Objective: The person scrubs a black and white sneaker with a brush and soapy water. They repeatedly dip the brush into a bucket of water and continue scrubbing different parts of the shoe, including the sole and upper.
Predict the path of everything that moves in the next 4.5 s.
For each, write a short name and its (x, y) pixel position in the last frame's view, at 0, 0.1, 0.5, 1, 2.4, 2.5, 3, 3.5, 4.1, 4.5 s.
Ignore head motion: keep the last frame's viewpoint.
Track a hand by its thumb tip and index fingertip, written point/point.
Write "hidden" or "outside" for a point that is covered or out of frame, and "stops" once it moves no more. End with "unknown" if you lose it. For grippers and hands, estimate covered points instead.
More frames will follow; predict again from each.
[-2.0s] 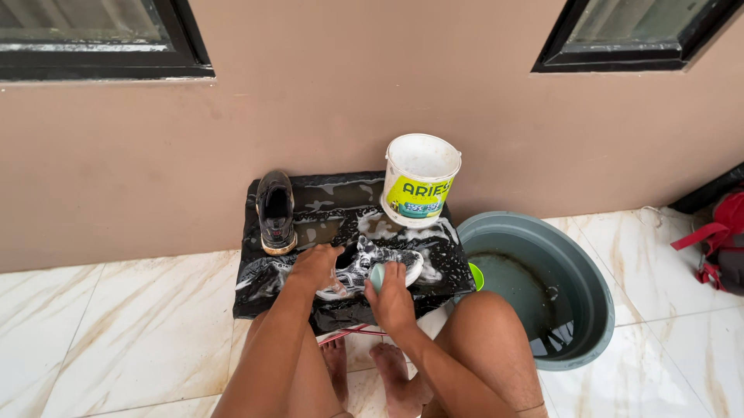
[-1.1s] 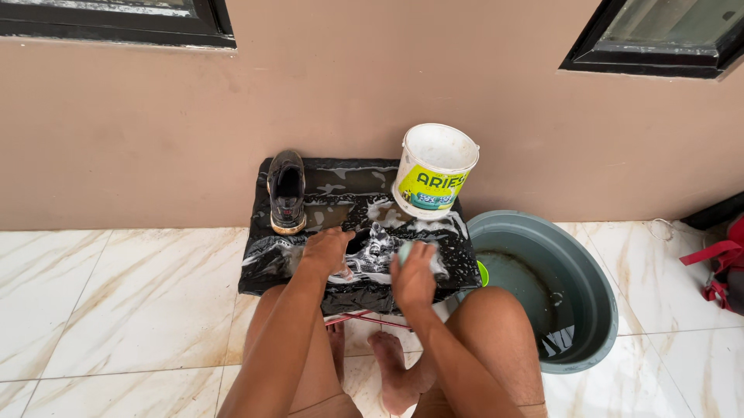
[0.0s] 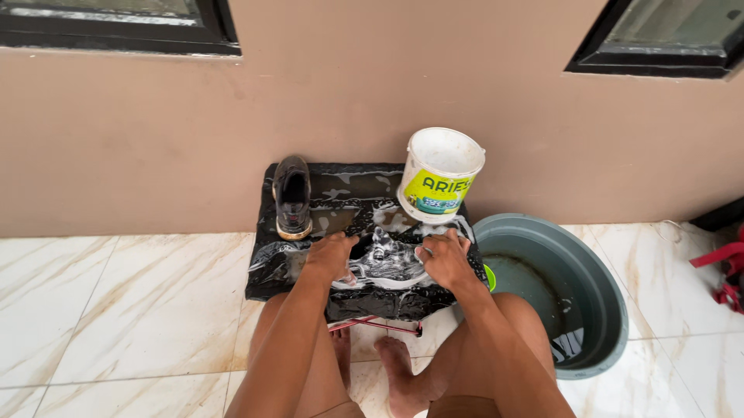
pale blue scrub brush: (425, 252) (428, 252) (436, 252) (430, 243) (406, 240) hidden hidden hidden hidden hidden
left hand: (352, 281)/(358, 238) (352, 281)/(357, 239) (354, 284)/(358, 239) (354, 282)/(358, 236) (359, 278)/(356, 230) (366, 270)/(356, 236) (372, 242)/(367, 238) (374, 246)/(366, 257) (374, 234)/(356, 240) (367, 239)/(350, 247)
right hand: (418, 247)/(426, 256) (400, 263)/(405, 276) (431, 248)/(431, 250) (425, 243)/(428, 245) (397, 240)/(399, 246) (414, 237)/(418, 241) (407, 241)/(411, 247) (409, 242)/(414, 246) (413, 243)/(418, 251) (408, 248)/(412, 253)

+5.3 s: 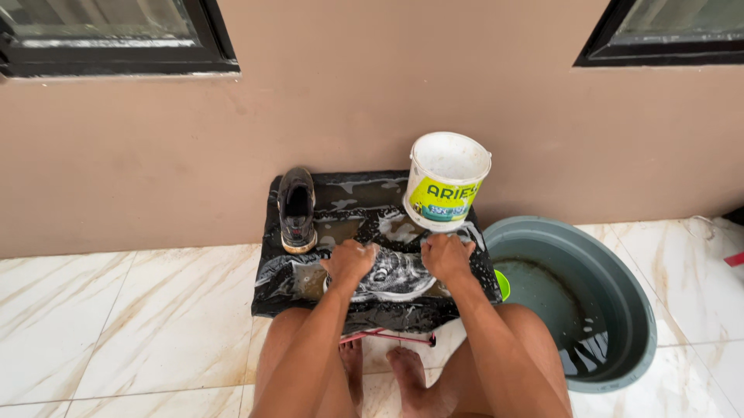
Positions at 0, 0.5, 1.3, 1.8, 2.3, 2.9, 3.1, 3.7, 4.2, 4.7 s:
pale blue scrub brush: hidden hidden (392, 265) (405, 257) (409, 254) (385, 287) (376, 299) (380, 297) (384, 296) (386, 297)
right hand: (425, 243)/(429, 254) (422, 245)/(428, 257) (391, 247)/(389, 266) (396, 250)/(403, 262) (401, 248)/(411, 260) (399, 269)/(398, 277) (372, 301)/(376, 309) (388, 286)/(389, 291) (375, 292)/(382, 301) (392, 283)/(388, 289)

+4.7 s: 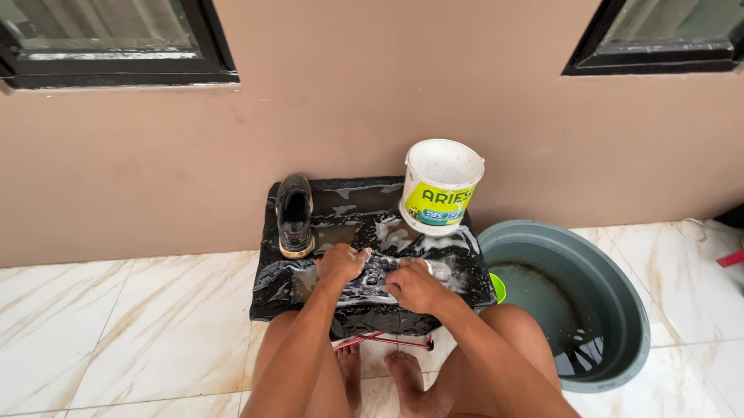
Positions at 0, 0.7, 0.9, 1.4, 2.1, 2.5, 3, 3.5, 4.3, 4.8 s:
soapy black and white sneaker: (375, 276) (376, 274) (378, 280) (378, 271) (373, 279) (367, 264) (374, 268) stops
pale blue scrub brush: (382, 302) (386, 304) (402, 282) (365, 304) (427, 284) (424, 284) (423, 274) (418, 270) hidden hidden
left hand: (369, 250)/(358, 256) (365, 245)/(354, 265) (370, 249)/(351, 263) (367, 253)/(353, 248) (360, 263)/(363, 252) (358, 257)/(343, 256) (367, 260)/(360, 256) (376, 259)/(367, 248) (374, 266)/(380, 238) (384, 278)/(381, 274)
right hand: (388, 288)/(384, 294) (377, 294)/(389, 305) (396, 271)/(401, 279) (360, 305)/(369, 304) (423, 274)/(432, 273) (422, 272)/(428, 271) (408, 270)/(424, 273) (400, 266)/(434, 256) (401, 266)/(427, 237) (400, 264)/(426, 250)

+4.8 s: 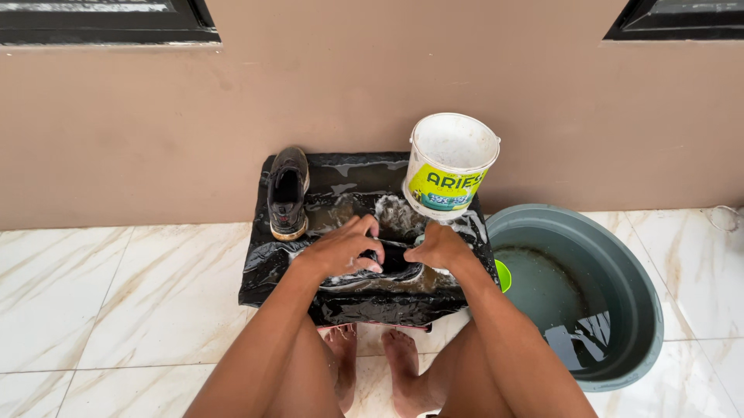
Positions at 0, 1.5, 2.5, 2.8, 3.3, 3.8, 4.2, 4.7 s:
soapy black and white sneaker: (374, 258) (390, 245) (389, 250) (388, 251) (384, 248) (389, 250) (394, 254) (397, 254)
pale blue scrub brush: hidden (440, 160) (412, 250) (397, 261) (406, 256) (418, 252) (423, 257) (424, 244)
left hand: (380, 269)/(377, 264) (353, 244)/(344, 254) (375, 276)/(351, 239) (376, 279)/(357, 247) (380, 285)/(367, 245) (378, 289)/(371, 243) stops
right hand: (399, 251)/(429, 235) (436, 153)/(445, 166) (401, 242)/(406, 251) (389, 251)/(388, 263) (399, 251)/(396, 259) (411, 250)/(408, 256) (408, 255)/(411, 260) (417, 240)/(417, 243)

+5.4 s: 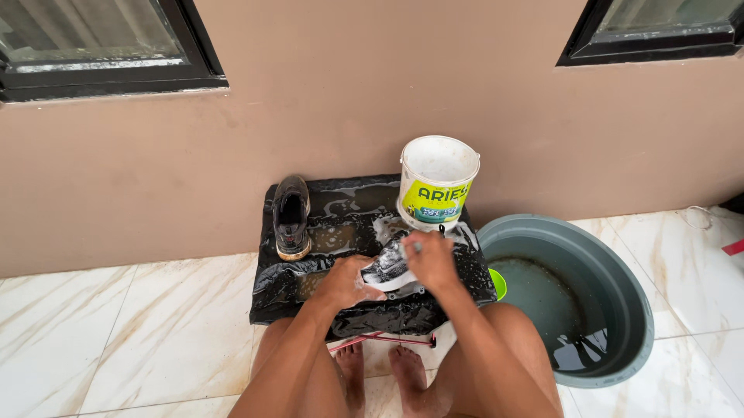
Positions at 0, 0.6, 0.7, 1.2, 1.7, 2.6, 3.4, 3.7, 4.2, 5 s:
soapy black and white sneaker: (395, 265) (402, 249) (402, 256) (404, 251) (397, 254) (389, 263) (399, 255) (404, 260) (382, 257) (381, 257)
pale blue scrub brush: (413, 247) (390, 264) (387, 268) (389, 263) (402, 255) (397, 263) (429, 246) (372, 271) (416, 252) (375, 270)
left hand: (383, 298)/(378, 260) (390, 281)/(362, 248) (386, 279)/(362, 254) (383, 272)/(354, 253) (393, 279)/(362, 258) (391, 282)/(363, 251) (389, 278)/(358, 257) (375, 285)/(357, 251) (363, 290)/(337, 267) (354, 292)/(340, 269)
right hand: (407, 245)/(406, 250) (386, 259)/(384, 267) (379, 262)/(383, 275) (383, 259)/(384, 267) (396, 251)/(393, 258) (392, 259)/(396, 272) (423, 240)/(427, 250) (368, 265)/(369, 277) (412, 250)/(414, 258) (369, 265)/(376, 277)

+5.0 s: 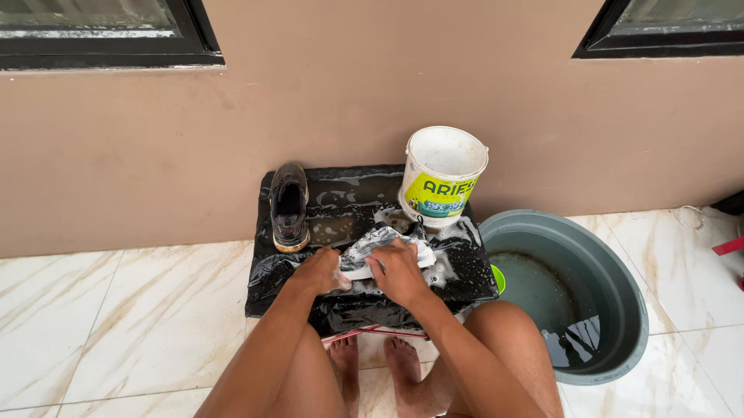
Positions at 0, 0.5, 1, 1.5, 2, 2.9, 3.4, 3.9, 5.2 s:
pale blue scrub brush: (377, 266) (400, 255) (435, 237) (429, 232) (374, 253) (429, 234) (426, 224) (433, 231) (407, 258)
left hand: (352, 287)/(338, 262) (356, 286)/(335, 261) (353, 285)/(334, 259) (351, 285)/(338, 255) (350, 285)/(338, 251) (345, 283)/(337, 248) (343, 279)/(342, 244) (344, 275)/(339, 245) (343, 277)/(336, 247)
right hand: (370, 260)/(377, 273) (396, 252)/(393, 254) (429, 230)/(429, 239) (422, 224)/(423, 231) (363, 243)/(369, 260) (428, 223)/(431, 235) (418, 216)/(422, 229) (442, 220)/(442, 233) (399, 251)/(404, 263)

